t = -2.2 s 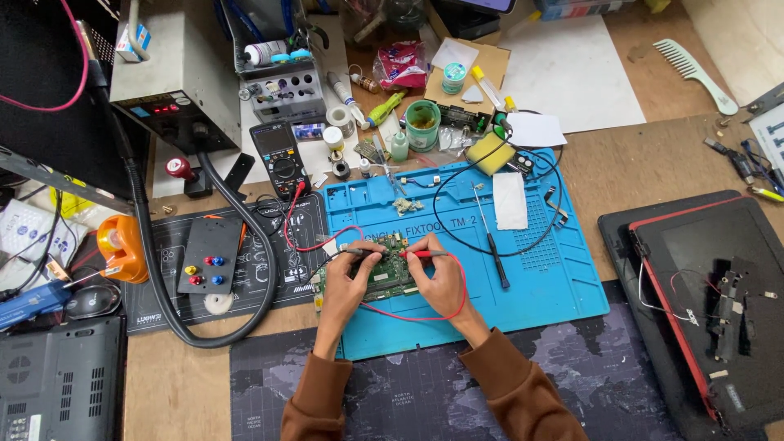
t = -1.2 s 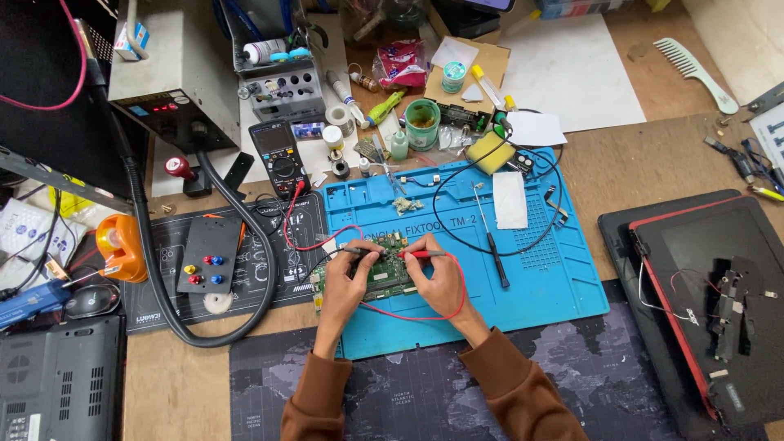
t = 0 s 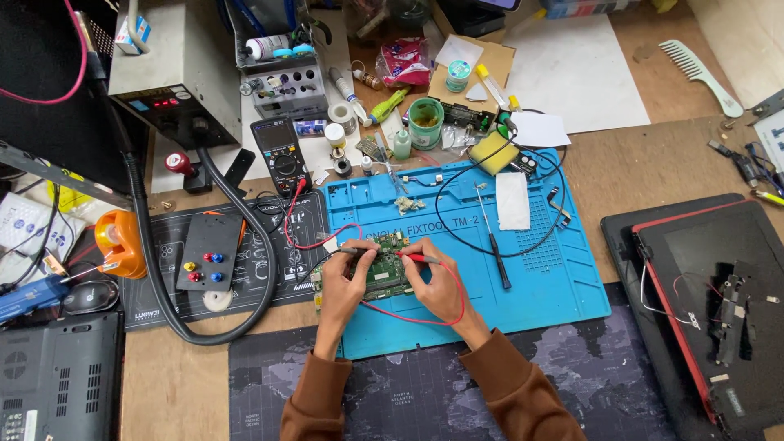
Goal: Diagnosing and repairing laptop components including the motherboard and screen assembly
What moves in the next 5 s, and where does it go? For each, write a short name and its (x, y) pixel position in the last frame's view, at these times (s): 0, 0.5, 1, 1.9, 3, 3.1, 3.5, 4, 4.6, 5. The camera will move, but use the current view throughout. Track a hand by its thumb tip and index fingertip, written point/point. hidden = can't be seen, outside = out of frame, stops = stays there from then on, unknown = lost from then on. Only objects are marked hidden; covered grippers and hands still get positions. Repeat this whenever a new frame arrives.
red multimeter probe: (420, 257) (417, 262) (420, 258) (419, 256) (417, 257) (416, 257) (412, 261) (412, 264) (422, 286) (392, 329)
black multimeter probe: (352, 250) (354, 250) (351, 252) (353, 250) (346, 246) (345, 246) (317, 264) (272, 288) (257, 298) (252, 317)
left hand: (369, 249)/(378, 248) (372, 249)/(381, 248) (370, 248)/(380, 245) (370, 248)/(379, 247) (367, 245)/(373, 250) (365, 246)/(373, 250) (335, 258)/(343, 253) (280, 283)/(292, 278) (265, 293)/(274, 286) (263, 308)/(268, 294)
right hand: (404, 256)/(400, 256) (404, 259)/(397, 258) (405, 256)/(401, 254) (403, 254)/(399, 252) (402, 259)/(397, 257) (402, 258)/(397, 257) (397, 260)/(394, 260) (397, 263)/(392, 262) (412, 277)/(405, 276) (377, 322)/(369, 319)

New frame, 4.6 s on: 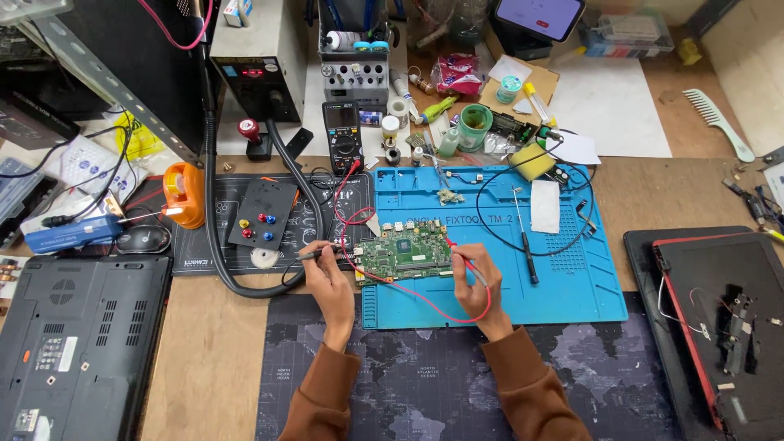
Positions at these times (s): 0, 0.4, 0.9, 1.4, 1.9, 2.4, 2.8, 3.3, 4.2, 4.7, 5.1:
red multimeter probe: (467, 262) (436, 297) (420, 277) (418, 283) (419, 281) (418, 280) (419, 280) (419, 280) (418, 281) (375, 303) (426, 279)
black multimeter probe: (315, 254) (309, 270) (279, 311) (308, 307) (357, 280) (359, 279) (359, 279) (359, 280) (357, 283) (376, 295) (432, 283)
left hand: (323, 250)/(330, 246) (320, 263)/(325, 252) (292, 296)/(292, 286) (327, 298)/(323, 290) (372, 274)/(376, 271) (371, 276)/(377, 273) (371, 274)/(378, 273) (372, 274)/(379, 273) (372, 280)/(376, 276) (380, 298)/(383, 274) (367, 328)/(368, 287)
right hand: (459, 254)/(452, 252) (424, 289)/(416, 286) (410, 275)/(406, 275) (405, 280)/(402, 283) (408, 274)/(402, 279) (408, 274)/(402, 279) (407, 274)/(402, 280) (408, 274)/(403, 280) (407, 275)/(401, 277) (367, 314)/(365, 286) (423, 279)/(424, 293)

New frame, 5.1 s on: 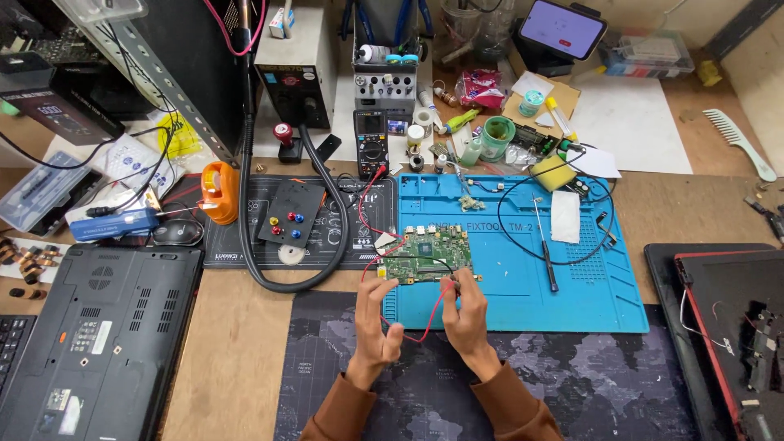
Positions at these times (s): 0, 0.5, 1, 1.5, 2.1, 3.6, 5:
red multimeter probe: (451, 282) (443, 286) (447, 288) (483, 279) (445, 218) (406, 182) (405, 187)
black multimeter probe: (457, 285) (452, 294) (458, 295) (487, 284) (441, 220) (396, 188) hidden
left hand: (396, 323)/(397, 284) (422, 305)/(400, 274) (391, 262)/(390, 264) (371, 230)/(364, 233) (353, 175)/(342, 188) (389, 220)/(392, 217) (396, 230)/(397, 219)
right hand: (448, 282)/(448, 295) (437, 287)/(434, 278) (439, 284)/(435, 273) (472, 269)/(462, 275) (445, 230)/(443, 203) (408, 203)/(390, 192) (547, 230)/(557, 208)

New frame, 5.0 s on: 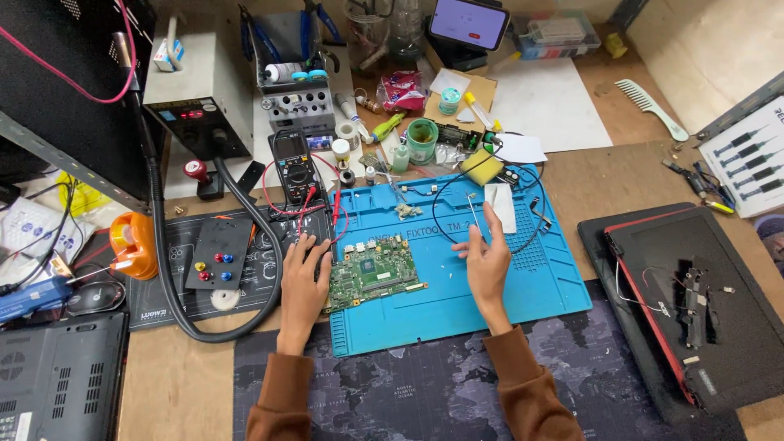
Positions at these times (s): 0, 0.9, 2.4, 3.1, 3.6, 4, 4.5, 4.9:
green laptop motherboard: (371, 272) (371, 272) (371, 272) (368, 272) (368, 276) (369, 322) (368, 346) (368, 346)
dark grey PCB holder plate with coloured pegs: (219, 254) (219, 254) (225, 252) (229, 267) (303, 265) (324, 263) (383, 261) (375, 260)
left hand: (329, 254)/(329, 242) (330, 256)/(328, 244) (254, 263)/(203, 247) (258, 282)/(210, 262) (326, 290)/(285, 262) (341, 293)/(310, 257) (383, 292)/(382, 257) (363, 266)/(352, 240)
right hand: (477, 229)/(484, 204) (465, 241)/(456, 233) (457, 237)/(448, 234) (371, 306)/(378, 247) (371, 307)/(375, 244) (382, 358)/(381, 290) (401, 311)/(402, 302) (384, 245)/(379, 247)

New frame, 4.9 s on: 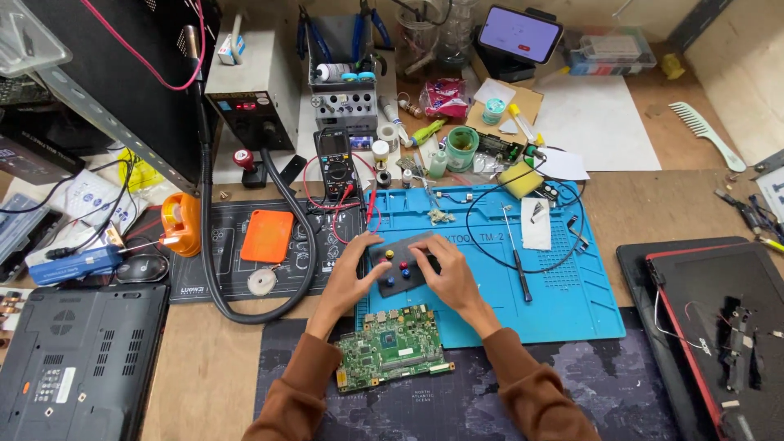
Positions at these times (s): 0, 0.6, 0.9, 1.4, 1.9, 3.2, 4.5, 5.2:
dark grey PCB holder plate with coloured pegs: (404, 263) (401, 262) (401, 262) (400, 262) (400, 261) (390, 270) (391, 264) (389, 264)
left hand: (392, 268)/(384, 241) (382, 273)/(382, 255) (388, 267)/(383, 256) (379, 259)/(378, 253) (381, 257)/(378, 249) (362, 266)/(360, 257) (368, 282)/(370, 280) (358, 276)/(367, 275)
right hand: (415, 250)/(410, 251) (404, 254)/(396, 251) (401, 257)/(395, 252) (396, 266)/(392, 253) (395, 268)/(390, 255) (387, 281)/(383, 263) (379, 275)/(381, 270) (370, 266)/(380, 259)

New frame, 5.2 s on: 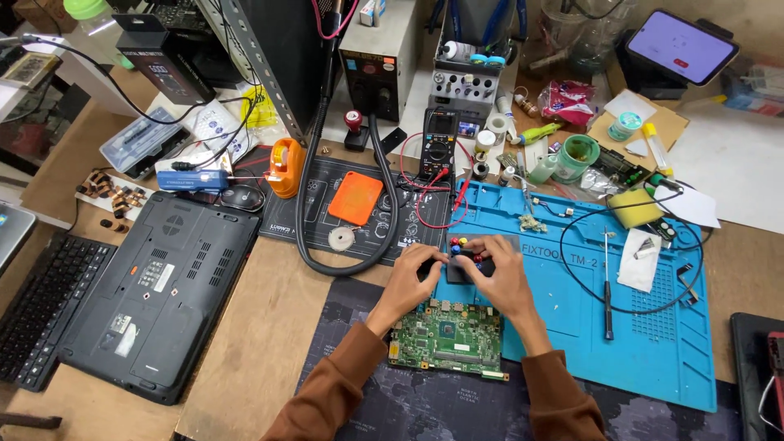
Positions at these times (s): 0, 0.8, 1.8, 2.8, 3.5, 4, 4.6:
left hand: (438, 263)/(447, 264) (455, 254)/(456, 249) (456, 252)/(458, 246) (453, 249)/(457, 249) (452, 249)/(458, 246) (453, 249)/(458, 249) (473, 384)/(485, 315)
right hand: (454, 256)/(465, 252) (489, 252)/(484, 251) (474, 246)/(486, 246) (486, 263)/(487, 261) (464, 254)/(473, 252) (489, 253)/(486, 254) (497, 297)/(515, 246)

